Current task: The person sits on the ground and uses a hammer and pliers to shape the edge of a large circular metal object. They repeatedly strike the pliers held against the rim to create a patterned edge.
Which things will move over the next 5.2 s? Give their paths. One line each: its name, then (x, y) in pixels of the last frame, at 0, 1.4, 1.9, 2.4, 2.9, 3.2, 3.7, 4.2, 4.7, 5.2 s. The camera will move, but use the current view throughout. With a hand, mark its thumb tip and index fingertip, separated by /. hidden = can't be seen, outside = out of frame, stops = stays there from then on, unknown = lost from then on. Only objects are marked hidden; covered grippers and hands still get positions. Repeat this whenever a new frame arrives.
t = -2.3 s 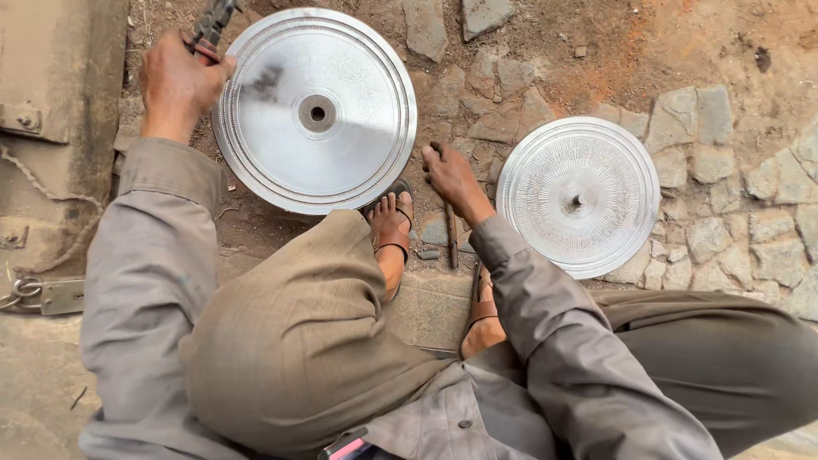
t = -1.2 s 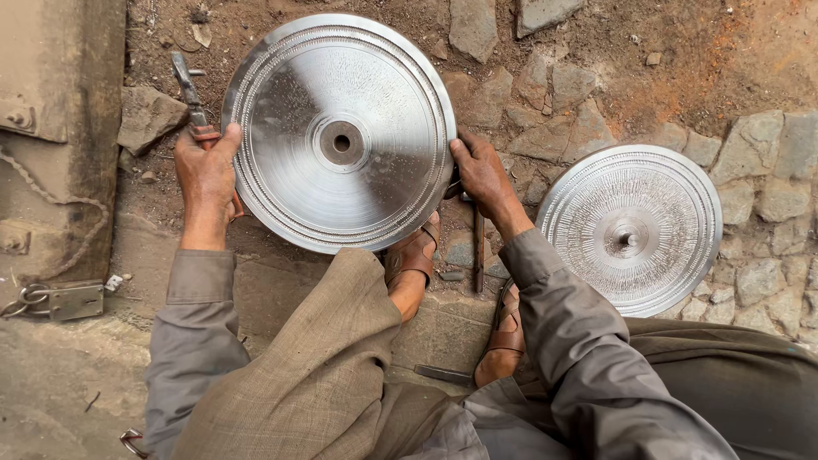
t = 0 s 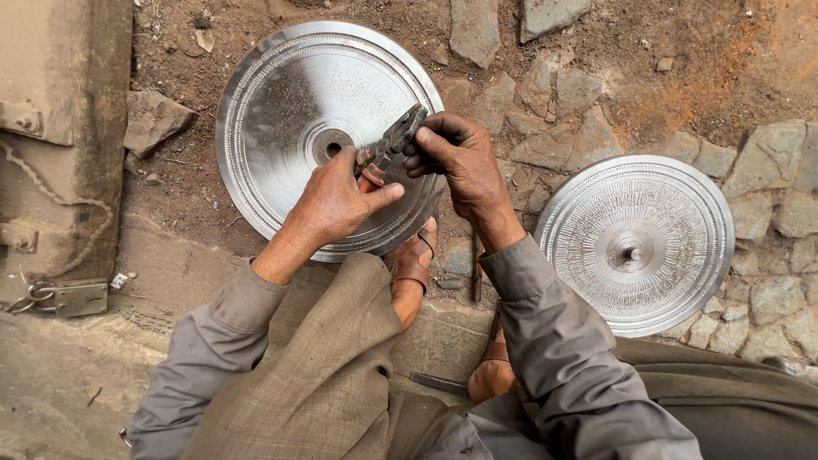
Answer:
red-handled pliers: (385, 151) (370, 91) (378, 99) (417, 138) (389, 104) (378, 84) (381, 90) (383, 88) (376, 88) (371, 83)
small hammer: (477, 256) (477, 256) (477, 256) (477, 256) (477, 256) (498, 220) (508, 215) (528, 165) (522, 92) (484, 82)
left hand: (404, 193)/(370, 170) (394, 122)/(344, 120) (404, 127)/(356, 127) (433, 177)/(394, 166) (413, 141)/(366, 121) (401, 118)/(348, 103) (403, 123)/(350, 111) (402, 121)/(354, 98) (397, 121)/(351, 82) (389, 120)/(349, 76)
right hand: (416, 126)/(409, 126) (465, 216)/(495, 206) (473, 208)/(495, 213) (452, 100)/(440, 104) (478, 114)/(470, 114) (466, 222)/(496, 219) (471, 212)/(491, 210) (491, 177)/(506, 175) (503, 135)/(511, 91) (499, 132)/(504, 86)

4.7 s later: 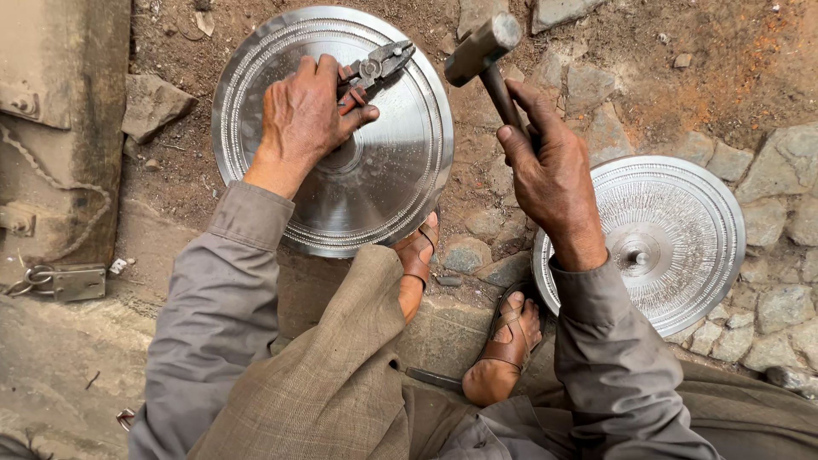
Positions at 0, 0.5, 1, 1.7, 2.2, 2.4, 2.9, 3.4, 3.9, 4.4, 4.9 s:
red-handled pliers: (367, 75) (362, 70) (364, 74) (372, 76) (375, 76) (376, 78) (388, 83) (391, 87) (393, 90) (387, 82) (386, 83)
small hammer: (496, 87) (476, 73) (480, 75) (495, 76) (500, 76) (499, 77) (486, 58) (492, 26) (526, 67) (521, 65) (519, 65)
left hand: (389, 112)/(340, 69) (380, 111)/(337, 62) (385, 114)/(340, 68) (395, 115)/(347, 74) (397, 114)/(349, 77) (398, 115)/(349, 77) (412, 116)/(355, 82) (415, 124)/(354, 94) (418, 122)/(360, 101) (415, 117)/(355, 88) (413, 120)/(350, 86)
right hand: (499, 131)/(509, 83) (495, 127)/(501, 78) (495, 127)/(506, 78) (498, 124)/(508, 71) (500, 129)/(511, 80) (502, 131)/(512, 84) (498, 114)/(504, 64) (533, 31)/outside (539, 102)/(552, 45) (523, 109)/(536, 53) (519, 106)/(534, 49)

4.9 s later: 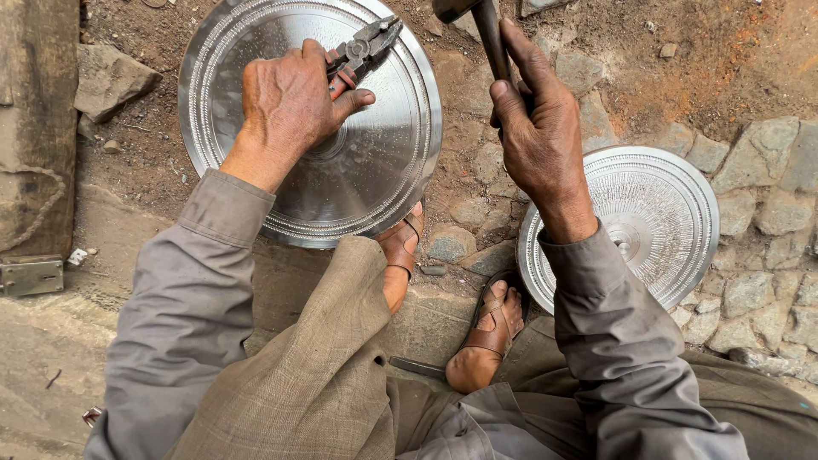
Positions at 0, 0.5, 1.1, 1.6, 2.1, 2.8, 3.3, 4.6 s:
red-handled pliers: (354, 57) (361, 63) (359, 67) (392, 133) (392, 133) (378, 108) (352, 62) (354, 66)
small hammer: (489, 34) (468, 21) (484, 40) (491, 154) hidden hidden (489, 151) (486, 154)
left hand: (384, 100)/(314, 60) (384, 111)/(316, 69) (387, 109)/(323, 69) (403, 171)/(374, 164) (402, 179)/(377, 161) (392, 155)/(352, 123) (378, 96)/(323, 81) (378, 101)/(320, 86)
right hand: (494, 86)/(511, 23) (500, 75)/(492, 9) (494, 97)/(506, 43) (488, 136)/(501, 117) (431, 117)/(427, 113) (417, 84)/(412, 72) (476, 162)/(500, 147) (471, 143)/(471, 140)

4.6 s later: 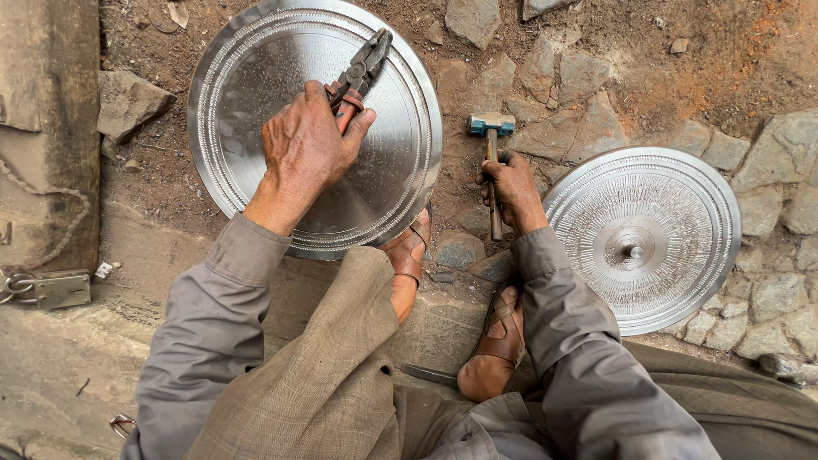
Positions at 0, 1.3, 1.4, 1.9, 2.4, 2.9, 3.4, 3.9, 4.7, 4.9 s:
red-handled pliers: (355, 80) (374, 88) (376, 88) (372, 89) (371, 92) (374, 94) (379, 99) (374, 94) (378, 96) (382, 98)
small hammer: (492, 160) (452, 36) outside (467, 37) (473, 52) (466, 59) (417, 63) (495, 52) (477, 57) (641, 23)
left hand: (380, 113)/(323, 101) (390, 129)/(336, 111) (395, 125)/(340, 110) (395, 130)/(341, 122) (389, 129)/(336, 116) (391, 131)/(340, 120) (396, 131)/(340, 114) (394, 130)/(342, 117) (394, 135)/(341, 127) (395, 136)/(345, 117)
right hand: (476, 150)/(477, 145) (499, 102)/(479, 44) (523, 11)/outside (496, 111)/(497, 50) (499, 123)/(504, 67) (497, 131)/(495, 80) (462, 110)/(439, 62) (511, 118)/(523, 57) (506, 123)/(508, 64) (566, 65)/outside

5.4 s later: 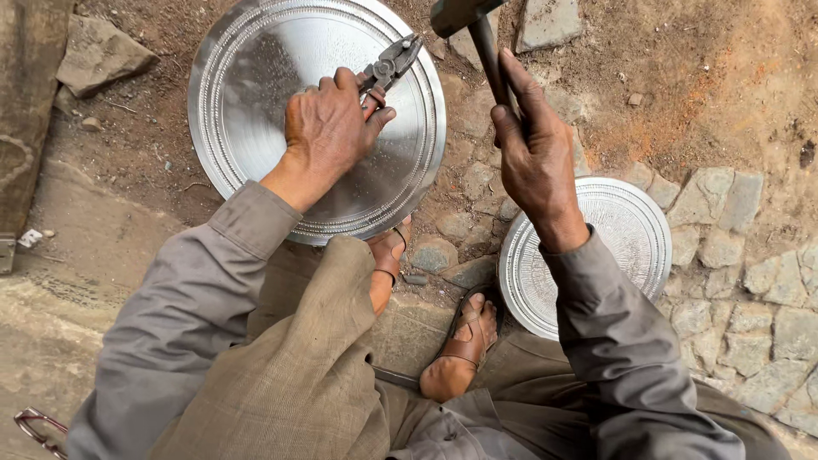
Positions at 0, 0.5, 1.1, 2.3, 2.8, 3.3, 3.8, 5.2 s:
red-handled pliers: (383, 75) (379, 76) (382, 82) (384, 80) (386, 83) (388, 88) (399, 99) (396, 93)
small hammer: (483, 45) (498, 60) (491, 59) (514, 74) (517, 82) (519, 76) (452, 71) (707, 115)
left hand: (393, 115)/(345, 89) (391, 115)/(344, 88) (395, 119)/(343, 104) (396, 119)/(348, 92) (396, 123)/(351, 92) (395, 124)/(348, 110) (395, 123)/(358, 115) (400, 128)/(353, 109)
right hand: (502, 116)/(514, 62) (505, 118)/(521, 65) (509, 125)/(518, 76) (517, 118)/(533, 70) (517, 115)/(530, 70) (528, 115)/(538, 66) (494, 127)/(480, 93) (605, 87)/(641, 9)

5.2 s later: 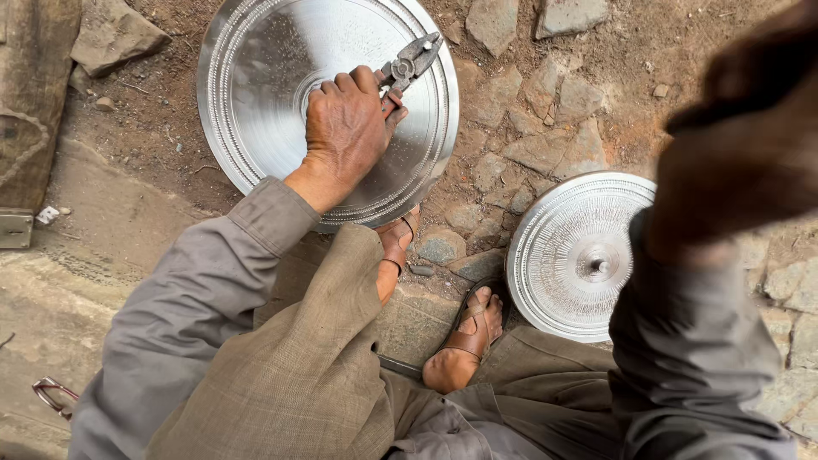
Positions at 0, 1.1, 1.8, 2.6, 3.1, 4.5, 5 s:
small hammer: (729, 96) (552, 76) (459, 63) (555, 83) (575, 86) (565, 96) (645, 76)
left hand: (405, 110)/(357, 89) (405, 114)/(358, 90) (407, 115)/(362, 94) (409, 120)/(363, 96) (407, 123)/(361, 103) stops
right hand: (618, 65)/outside (550, 102)/(567, 63) (507, 106)/(499, 56) (545, 114)/(566, 70) (569, 107)/(590, 56) (556, 113)/(579, 71) (629, 101)/(668, 34)

